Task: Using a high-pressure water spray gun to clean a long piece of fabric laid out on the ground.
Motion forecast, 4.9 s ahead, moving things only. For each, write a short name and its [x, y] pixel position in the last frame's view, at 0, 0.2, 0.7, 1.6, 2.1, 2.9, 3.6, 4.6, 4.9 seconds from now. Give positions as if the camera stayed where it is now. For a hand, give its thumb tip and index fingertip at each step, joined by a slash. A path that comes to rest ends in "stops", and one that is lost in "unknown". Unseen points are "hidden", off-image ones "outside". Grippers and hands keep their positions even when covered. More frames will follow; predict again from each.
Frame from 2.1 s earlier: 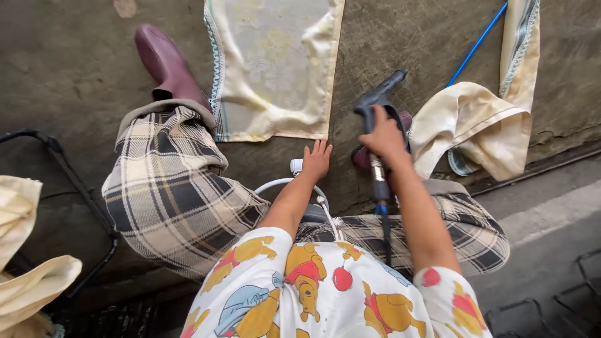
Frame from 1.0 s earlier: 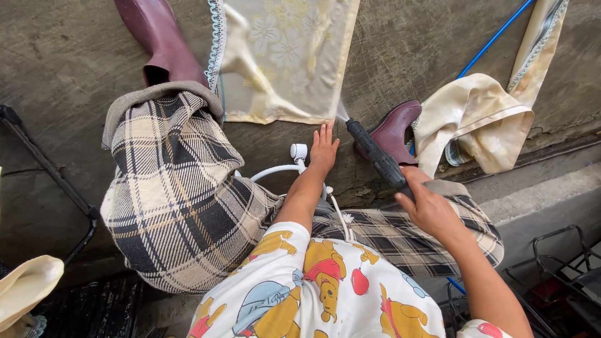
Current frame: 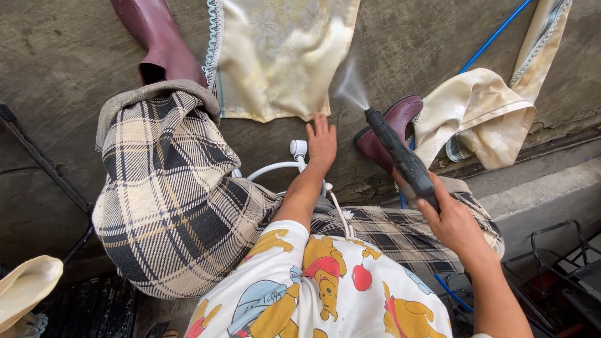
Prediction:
black high-pressure spray gun: [408, 165] [407, 168] [387, 171] [374, 172] [353, 171] [353, 171] [403, 170] [417, 167] [417, 165]
long cream floral fabric with blue lace trim: [278, 60] [276, 59] [279, 58] [283, 59] [283, 62] [284, 72] [283, 70] [281, 61] [281, 61]
left hand: [331, 133]/[331, 127] [337, 148]/[335, 132] [332, 146]/[333, 139] [332, 149]/[331, 144] [323, 143]/[331, 131] [331, 145]/[330, 143] [327, 145]/[324, 138] [325, 88]/[329, 104] [338, 23]/[335, 52]
right hand: [420, 202]/[427, 175] [421, 210]/[428, 180] [406, 211]/[412, 183] [396, 209]/[398, 179] [380, 205]/[376, 172] [384, 201]/[375, 166] [418, 204]/[421, 183] [422, 199]/[420, 198] [423, 204]/[421, 194]

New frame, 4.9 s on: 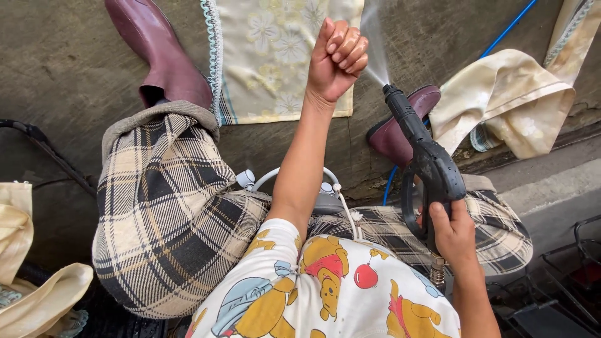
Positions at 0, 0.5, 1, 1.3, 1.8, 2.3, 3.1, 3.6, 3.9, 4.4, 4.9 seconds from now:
black high-pressure spray gun: [430, 164] [439, 162] [427, 160] [414, 166] [404, 164] [399, 165] [376, 162] [361, 161] [359, 167] [344, 159] [389, 138]
long cream floral fabric with blue lace trim: [280, 60] [280, 60] [288, 54] [291, 54] [292, 53] [293, 57] [292, 49] [297, 46] [297, 48] [296, 52] [293, 51]
left hand: [329, 21]/[328, 51] [355, 74]/[342, 40] [347, 142]/[352, 111] [346, 144]/[350, 118] [355, 147]/[352, 124] [338, 135]/[351, 118] [349, 154]/[348, 122] [344, 144]/[354, 121] [347, 130]/[355, 119] [348, 139]/[354, 120] [344, 160]/[345, 132]
right hand: [435, 206]/[434, 195] [442, 209]/[442, 195] [423, 204]/[427, 200] [418, 200]/[416, 200] [409, 198]/[407, 199] [404, 203]/[402, 202] [386, 200]/[385, 196] [375, 193]/[372, 184] [377, 207]/[375, 198] [368, 190]/[366, 160] [395, 181]/[391, 174]

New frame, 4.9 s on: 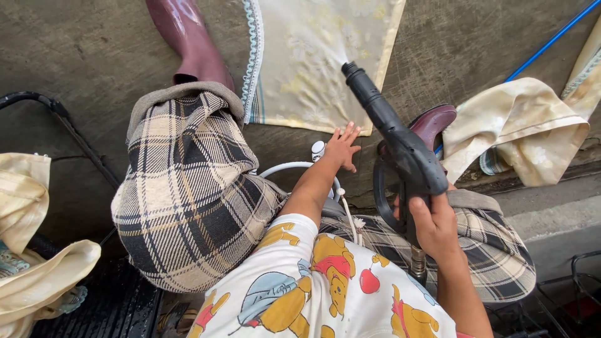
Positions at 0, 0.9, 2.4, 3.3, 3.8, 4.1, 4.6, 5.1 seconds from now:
black high-pressure spray gun: [408, 152] [421, 149] [384, 160] [381, 169] [430, 174] [444, 165] [485, 161] [424, 159]
long cream floral fabric with blue lace trim: [317, 64] [318, 64] [325, 72] stops
left hand: [355, 172]/[358, 146] [356, 134]/[354, 135] [367, 148]/[359, 117] [369, 143]/[365, 113] [352, 142]/[358, 123] [361, 138]/[359, 129] [363, 158]/[362, 134] [359, 162]/[364, 136]
right hand: [412, 193]/[408, 187] [423, 189]/[415, 189] [393, 204]/[391, 196] [391, 214]/[386, 198] [435, 211]/[427, 204] [444, 197]/[437, 196] [475, 205]/[477, 185] [416, 198]/[419, 190]

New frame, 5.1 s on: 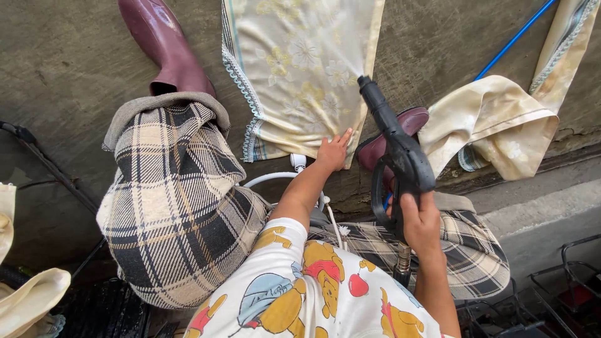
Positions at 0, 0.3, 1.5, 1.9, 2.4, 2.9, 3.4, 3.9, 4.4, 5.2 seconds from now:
black high-pressure spray gun: [404, 156] [416, 170] [457, 138] [459, 147] [422, 166] [384, 172] [371, 178] [400, 179] [418, 183] [423, 186]
left hand: [342, 164]/[345, 139] [338, 168]/[344, 145] [351, 145]/[354, 120] [347, 164]/[348, 135] [340, 174]/[342, 148] [339, 165]/[347, 139] [338, 161]/[343, 140] [330, 119]/[336, 112] [246, 54]/[241, 54] [212, 30]/[212, 29]
right hand: [400, 194]/[402, 187] [418, 215]/[413, 206] [446, 172]/[441, 168] [455, 191]/[454, 175] [424, 201]/[415, 200] [395, 224]/[392, 205] [385, 222]/[380, 209] [409, 222]/[403, 210] [418, 226]/[413, 214] [425, 235]/[418, 220]

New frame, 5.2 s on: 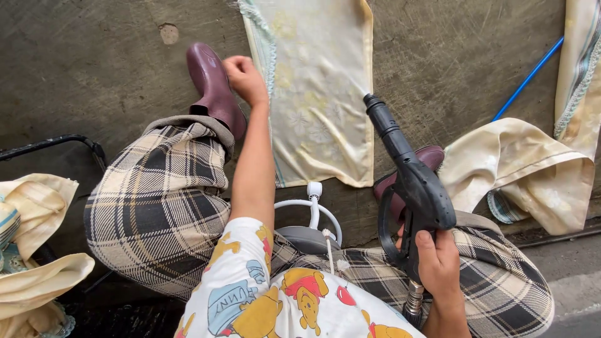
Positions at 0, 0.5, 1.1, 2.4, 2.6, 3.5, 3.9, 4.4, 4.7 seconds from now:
black high-pressure spray gun: [417, 183] [373, 187] [363, 178] [422, 180] [422, 173] [427, 159] [443, 122] [462, 142] [403, 152]
long cream floral fabric with blue lace trim: [317, 94] [316, 89] [335, 84] [331, 90] [328, 95] [338, 95] [338, 97] stops
left hand: [245, 62]/[245, 61] [348, 147]/[351, 118] [351, 192]/[355, 168] [361, 171]/[375, 138] [359, 176]/[370, 146] [349, 197]/[362, 169] stops
right hand: [422, 233]/[416, 219] [382, 228]/[381, 218] [372, 213]/[371, 200] [426, 221]/[422, 215] [427, 208]/[421, 209] [426, 191]/[423, 192] [443, 153]/[436, 158] [449, 176]/[447, 170] [398, 184]/[403, 178]

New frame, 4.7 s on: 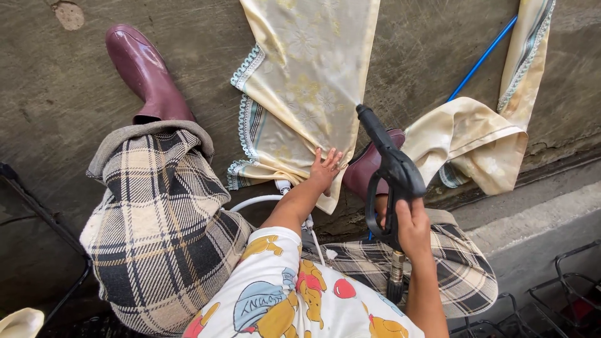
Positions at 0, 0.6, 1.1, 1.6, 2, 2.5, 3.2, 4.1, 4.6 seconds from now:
black high-pressure spray gun: [394, 167] [424, 172] [362, 164] [356, 169] [374, 173] [387, 178] [384, 174] [370, 170] [385, 174]
long cream floral fabric with blue lace trim: [308, 96] [307, 95] [303, 96] [307, 96] [312, 97] [316, 102] [302, 93] [319, 85] [309, 63]
left hand: [328, 195]/[338, 167] [326, 194]/[338, 168] [329, 193]/[339, 167] [329, 193]/[342, 167] [332, 157]/[337, 152] [275, 83]/[272, 82] [247, 107]/[233, 99] [293, 118]/[292, 102] [288, 138]/[282, 129]
right hand: [393, 201]/[394, 192] [409, 213]/[410, 202] [376, 203]/[369, 198] [366, 207]/[364, 205] [384, 213]/[379, 201] [395, 213]/[387, 212] [395, 211]/[385, 208] [379, 205]/[377, 188] [393, 213]/[388, 190]

